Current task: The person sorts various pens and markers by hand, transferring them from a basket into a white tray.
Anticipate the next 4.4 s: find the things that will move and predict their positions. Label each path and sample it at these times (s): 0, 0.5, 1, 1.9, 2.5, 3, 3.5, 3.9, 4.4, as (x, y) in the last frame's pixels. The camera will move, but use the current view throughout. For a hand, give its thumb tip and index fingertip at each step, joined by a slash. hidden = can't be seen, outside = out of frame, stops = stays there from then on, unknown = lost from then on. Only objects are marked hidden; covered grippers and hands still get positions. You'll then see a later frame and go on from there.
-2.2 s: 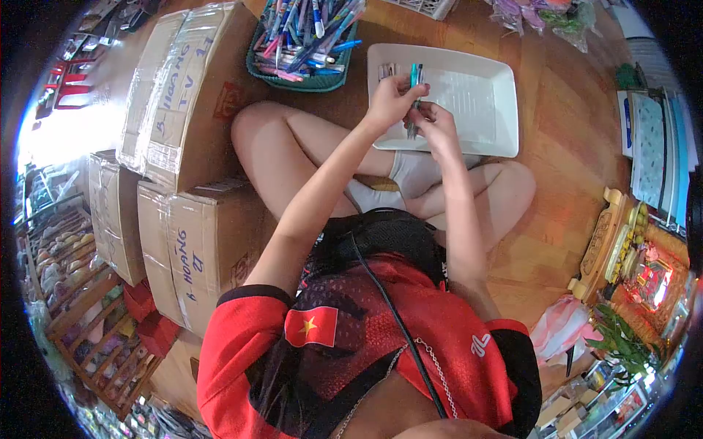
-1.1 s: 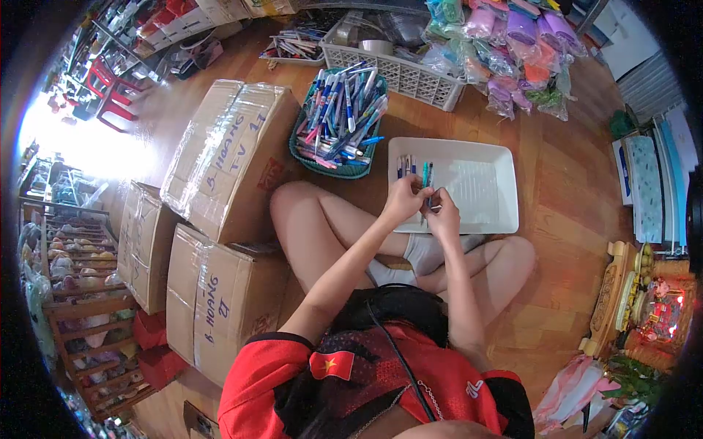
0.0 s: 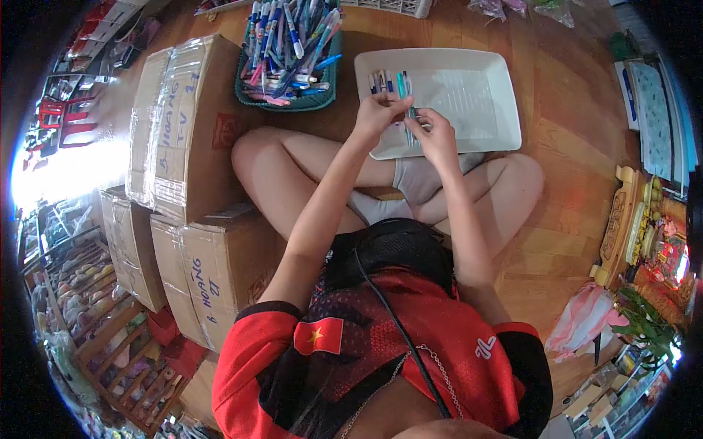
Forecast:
bunch of teal pens: (406, 105) (397, 93) (396, 87) stops
pair of dark blue and green pens: hidden hidden hidden (274, 83) (431, 100) (407, 93) stops
left hand: (408, 99)/(405, 103) (390, 107)/(390, 98) (338, 55)/(342, 46) (275, 78)/(274, 86) (408, 122)/(399, 126) (400, 113)/(402, 84) (400, 112)/(402, 84) (363, 50)/(365, 42) (287, 38)/(266, 39)
right hand: (405, 119)/(413, 116) (406, 98)/(409, 87) (404, 99)/(413, 87) (427, 112)/(424, 103) (421, 106)/(413, 108) (407, 92)/(417, 82) (410, 93)/(412, 81) (419, 101)/(420, 91) (419, 121)/(416, 111)

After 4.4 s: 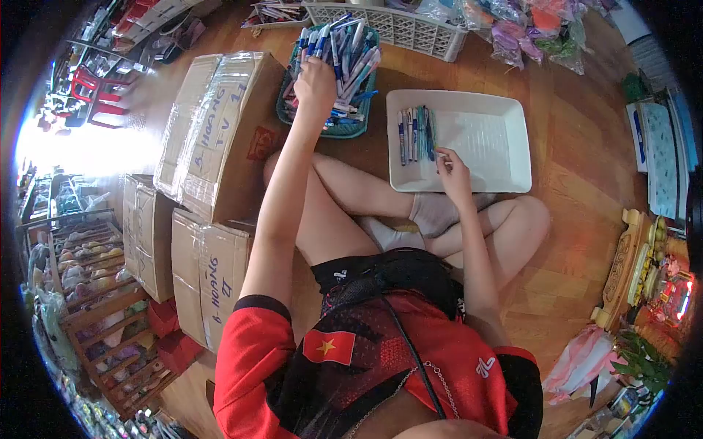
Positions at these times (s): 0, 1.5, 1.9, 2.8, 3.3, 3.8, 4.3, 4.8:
dark gray pen: hidden (406, 114) (449, 142) (441, 136) hidden hidden hidden hidden
pair of translucent purple pens: hidden (426, 108) (473, 151) (478, 151) (444, 132) (439, 139) stops
left hand: (330, 68)/(311, 65) (399, 139)/(403, 149) (445, 154)/(443, 156) (442, 136)/(446, 125) (438, 133)/(441, 115) (442, 137)/(442, 115) stops
right hand: (439, 159)/(438, 150) (428, 132)/(420, 124) (469, 144)/(465, 150) (476, 144)/(476, 143) (449, 135)/(455, 130) (447, 133)/(449, 141) (446, 132)/(449, 120) (451, 131)/(452, 123)

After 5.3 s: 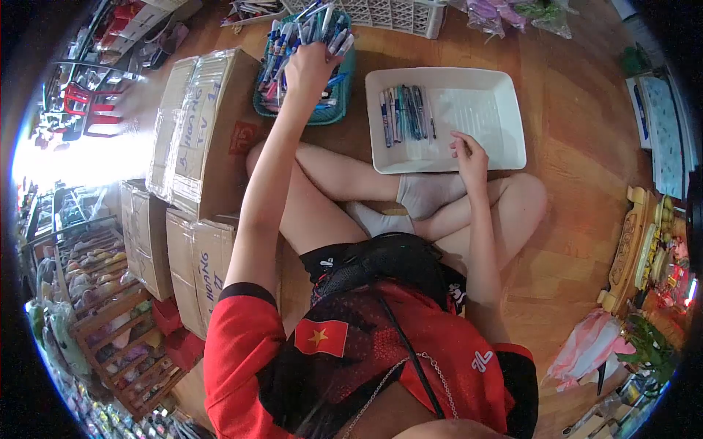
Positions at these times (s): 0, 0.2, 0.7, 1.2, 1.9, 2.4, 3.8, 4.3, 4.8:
left hand: (340, 58)/(325, 58) (344, 58)/(328, 59) (434, 117)/(429, 111) (415, 138)/(418, 133) (324, 111)/(325, 89) (330, 101)/(327, 90) (434, 139)/(441, 121) stops
right hand: (458, 139)/(453, 133) (458, 140)/(452, 133) (435, 128)/(436, 116) (433, 117)/(436, 110) (441, 127)/(448, 117) (448, 135)/(449, 126) (447, 116)/(453, 125) (441, 113)/(447, 107) (442, 109)/(447, 106)

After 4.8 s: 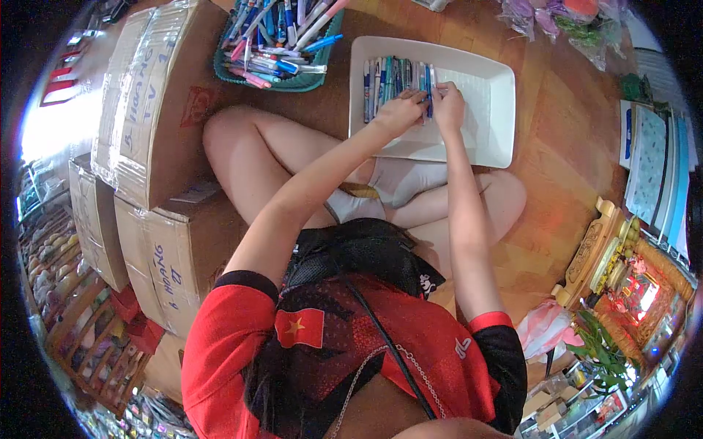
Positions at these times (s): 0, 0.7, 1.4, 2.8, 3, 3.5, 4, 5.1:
white pen with blue cap: hidden hidden hidden (413, 121) (412, 120) (416, 114) (463, 99) (447, 97)
left hand: (420, 120)/(426, 103) (293, 77)/(295, 53) (322, 48)/(322, 33) (427, 99)/(412, 102) (424, 98)/(411, 100) (425, 88)/(415, 96) (460, 85)/(456, 81) (419, 89)/(425, 78)
right hand: (433, 90)/(439, 87) (454, 105)/(464, 100) (440, 107)/(441, 97) (444, 96)/(447, 92) (442, 95)/(446, 90) (447, 95)/(450, 95) (458, 101)/(458, 97) (454, 96)/(453, 88)

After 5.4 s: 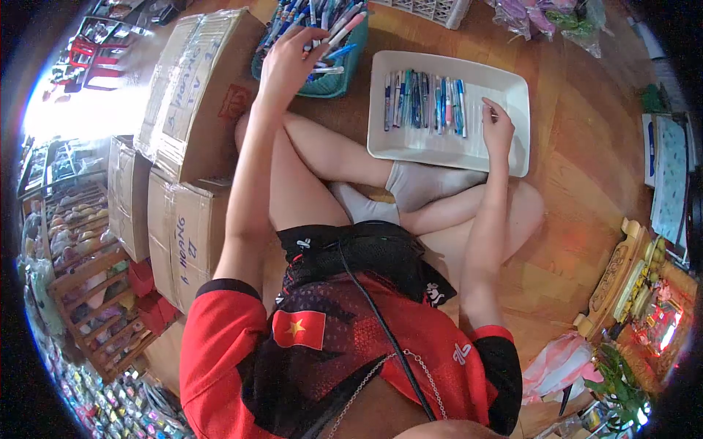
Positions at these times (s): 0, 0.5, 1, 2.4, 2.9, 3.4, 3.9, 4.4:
pen with bright blue cap: (335, 54) (360, 18) (476, 100) stops
white pen with pink cap: (345, 31) (345, 31) (345, 31) (366, 18) (466, 96) (475, 109) (475, 105) (482, 105)
left hand: (330, 47)/(329, 38) (367, 28)/(357, 14) (476, 89)/(469, 82) (375, 17)/(350, 22) (464, 86)/(462, 87) (459, 124)/(462, 115) (419, 62)/(420, 53) (331, 24)/(314, 26)
right hand: (486, 106)/(485, 98) (494, 107)/(490, 100) (472, 106)/(473, 107) (469, 98)/(469, 92) (461, 94)/(460, 96) (472, 103)/(477, 104) (472, 102)/(478, 102) (485, 94)/(491, 91)

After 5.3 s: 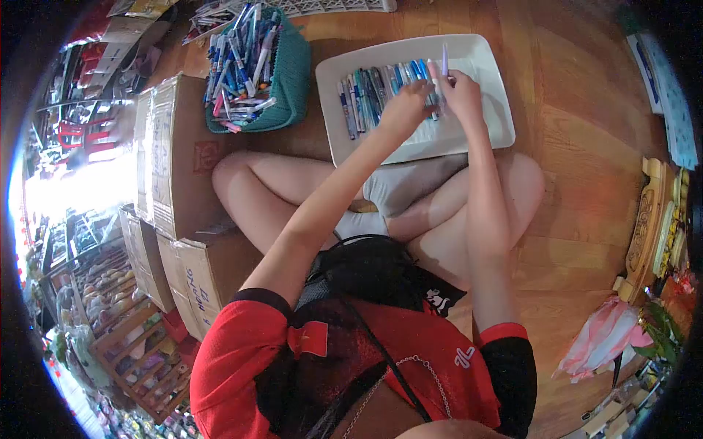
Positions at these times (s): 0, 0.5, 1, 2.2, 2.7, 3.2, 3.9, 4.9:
white and lavender pen: hidden hidden hidden (455, 73) (445, 84) stops
slim white pen with dark grip: hidden hidden hidden hidden hidden hidden (262, 105) (462, 71)
left hand: (434, 108)/(431, 89) (424, 120)/(429, 107) (251, 69)/(248, 66) (446, 103)/(445, 88) (439, 124)/(447, 97) (379, 79)/(381, 59) (258, 80)/(241, 77) (449, 107)/(453, 90)
right hand: (438, 73)/(442, 75) (443, 83)/(442, 76) (441, 80)/(446, 75) (452, 69)/(452, 70) (441, 73)/(447, 67) (442, 72)/(448, 67) (452, 67)/(456, 63) (456, 71)/(458, 73)

